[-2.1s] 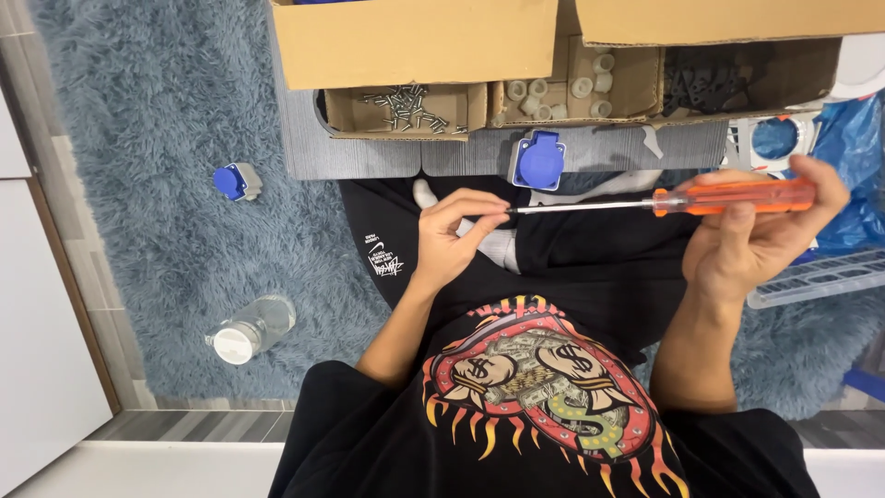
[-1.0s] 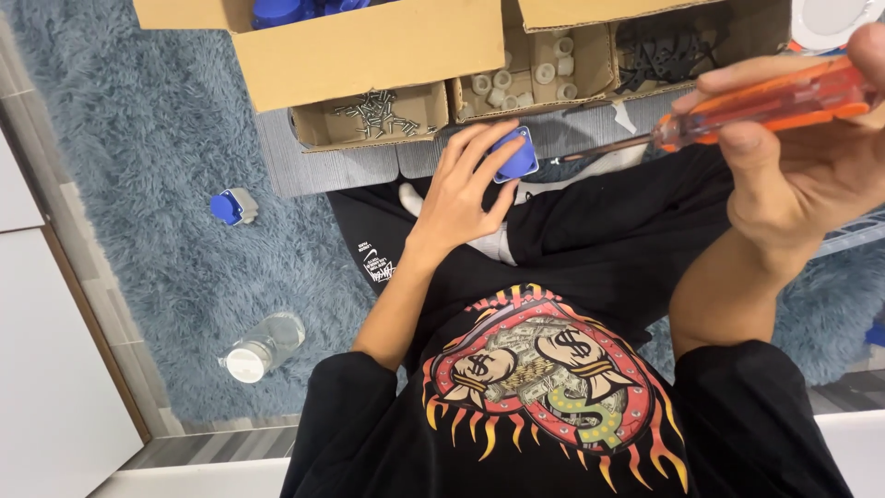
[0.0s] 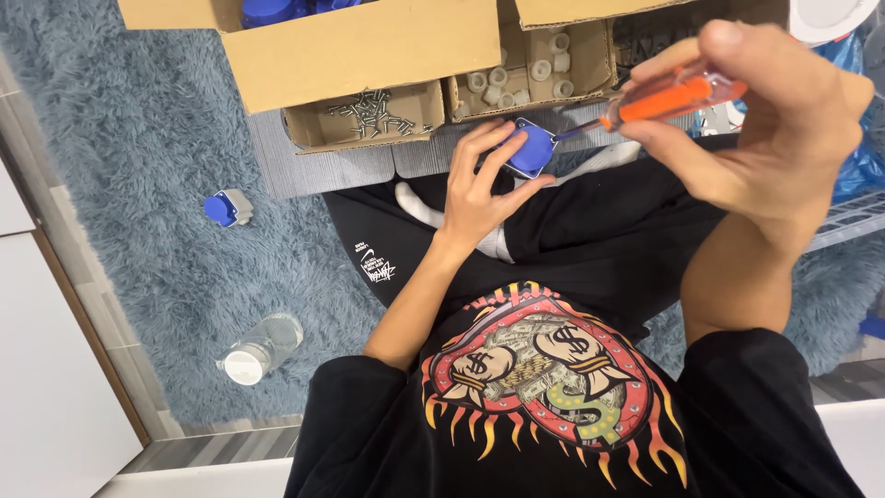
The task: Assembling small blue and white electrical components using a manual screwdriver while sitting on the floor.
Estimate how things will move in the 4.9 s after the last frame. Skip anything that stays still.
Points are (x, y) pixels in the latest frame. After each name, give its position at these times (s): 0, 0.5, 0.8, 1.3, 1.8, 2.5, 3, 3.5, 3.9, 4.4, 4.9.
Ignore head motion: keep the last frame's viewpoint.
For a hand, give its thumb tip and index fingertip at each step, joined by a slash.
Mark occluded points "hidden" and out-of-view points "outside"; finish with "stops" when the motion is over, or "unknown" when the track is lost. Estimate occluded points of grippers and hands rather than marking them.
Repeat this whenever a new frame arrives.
orange-handled screwdriver: (629, 113) (636, 108) (630, 107) (627, 98) (634, 104) (624, 103) (625, 110) (622, 133) (622, 117) (621, 118) (621, 144)
right hand: (621, 119)/(713, 35) (570, 127)/(685, 26) (650, 117)/(664, 25) (593, 101)/(669, 12) (562, 95)/(670, 19) (606, 114)/(641, 33) (569, 100)/(646, 35) (630, 152)/(637, 95) (577, 112)/(643, 58) (550, 125)/(638, 49) (674, 130)/(621, 117)

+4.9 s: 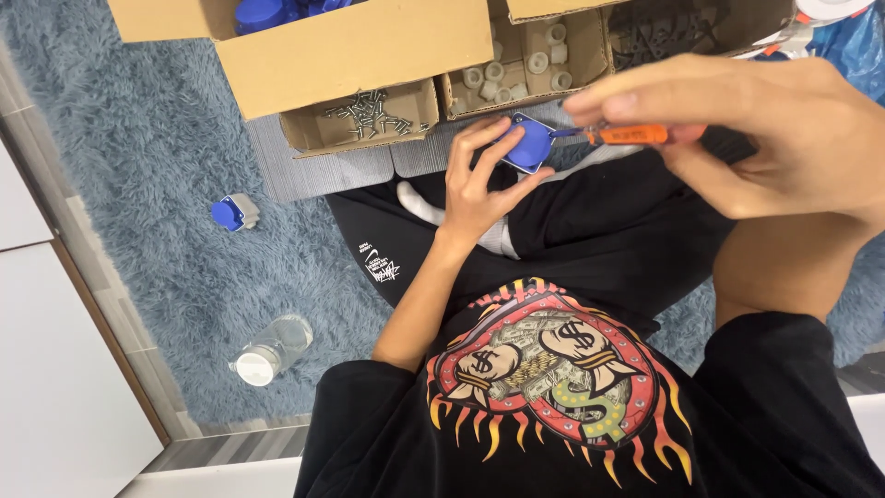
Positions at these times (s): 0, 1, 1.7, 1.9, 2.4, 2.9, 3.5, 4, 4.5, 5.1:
orange-handled screwdriver: (611, 134) (600, 116) (596, 114) (605, 111) (607, 115) (599, 125) (611, 106) (602, 111) stops
right hand: (667, 117)/(608, 107) (524, 135)/(599, 41) (585, 128)/(594, 72) (559, 114)/(597, 58) (525, 108)/(635, 39) (631, 124)/(604, 74) (561, 108)/(629, 40) (547, 132)/(616, 50) (628, 119)/(604, 89) (589, 145)/(636, 55)

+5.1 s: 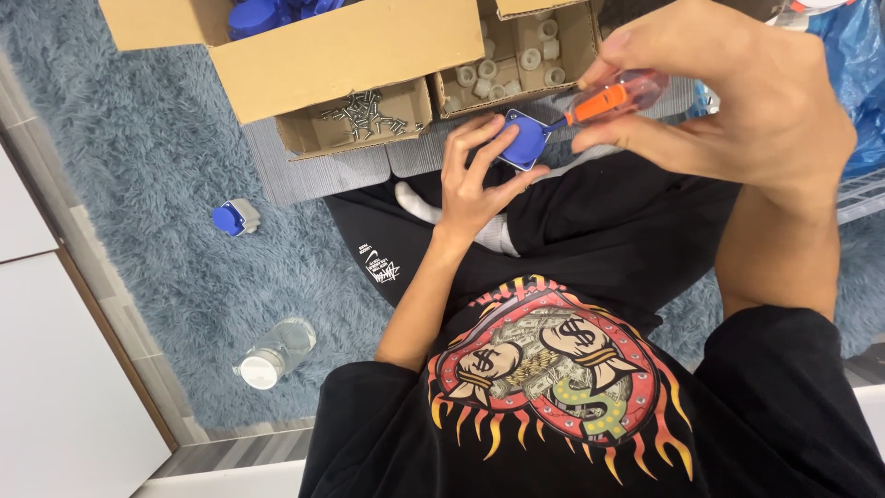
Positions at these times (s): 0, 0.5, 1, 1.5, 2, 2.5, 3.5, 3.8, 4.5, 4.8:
orange-handled screwdriver: (588, 109) (588, 99) (691, 76) (444, 104) (440, 102) (521, 130) (602, 149) (618, 156) (642, 167) (644, 170)
blue and white electrical socket: (523, 141) (523, 141) (522, 144) (514, 134) (526, 131) (497, 132) stops
small metal screw: hidden hidden hidden hidden hidden (360, 110) (427, 160) (437, 172) (465, 189) (476, 197)
left hand: (546, 164)/(513, 129) (545, 167)/(512, 132) (546, 163)/(510, 133) (523, 151)/(506, 135) (513, 148)/(502, 140) (494, 169)/(463, 143) (399, 173)/(423, 136) (435, 182)/(444, 152) (463, 198)/(457, 178) (472, 206)/(469, 188)
right hand: (577, 138)/(620, 45) (550, 120)/(648, 31) (793, 87)/(765, 18) (468, 124)/(488, 105) (457, 122)/(475, 114) (560, 147)/(612, 130) (656, 143)/(696, 133) (672, 151)/(713, 136) (710, 161)/(747, 134) (714, 162)/(763, 118)

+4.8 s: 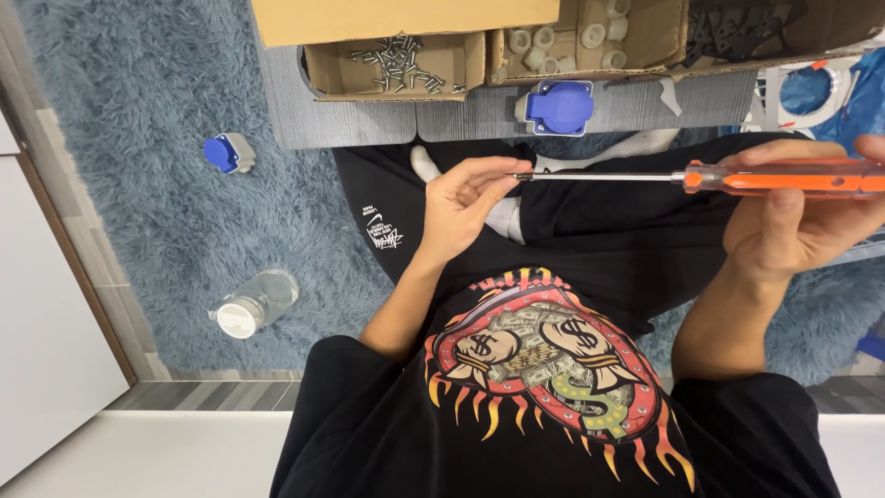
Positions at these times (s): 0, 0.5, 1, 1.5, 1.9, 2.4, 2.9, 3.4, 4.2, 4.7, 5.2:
orange-handled screwdriver: (709, 178) (660, 182) (737, 127) (740, 109) (717, 100) (730, 84) (720, 87) (714, 87) (709, 125) (699, 109) (695, 121)
small metal screw: (521, 177) (554, 212) (594, 137) (610, 124) (616, 121) (613, 121) (615, 120) (613, 124) stops
left hand: (513, 185)/(515, 165) (549, 207)/(552, 184) (550, 145)/(526, 97) (557, 149)/(534, 99) (562, 151)/(539, 105) stops
right hand: (787, 183)/(860, 145) (688, 183)/(777, 125) (802, 129)/outside (787, 110)/outside (722, 114)/(876, 24) (688, 44)/outside (742, 101)/(813, 2) (673, 93)/(761, 57) (732, 140)/(782, 51) (649, 110)/(760, 48) (645, 127)/(752, 41)

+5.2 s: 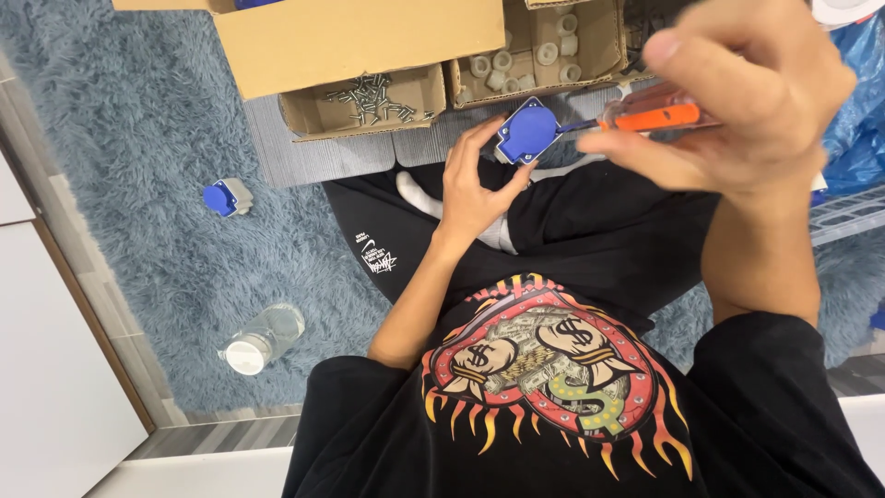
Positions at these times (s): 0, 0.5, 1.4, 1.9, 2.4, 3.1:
right hand: (583, 129)/(659, 43) (623, 144)/(661, 58) (547, 130)/(661, 49) (640, 139)/(641, 86) (581, 113)/(667, 47) (660, 125)/(655, 54)

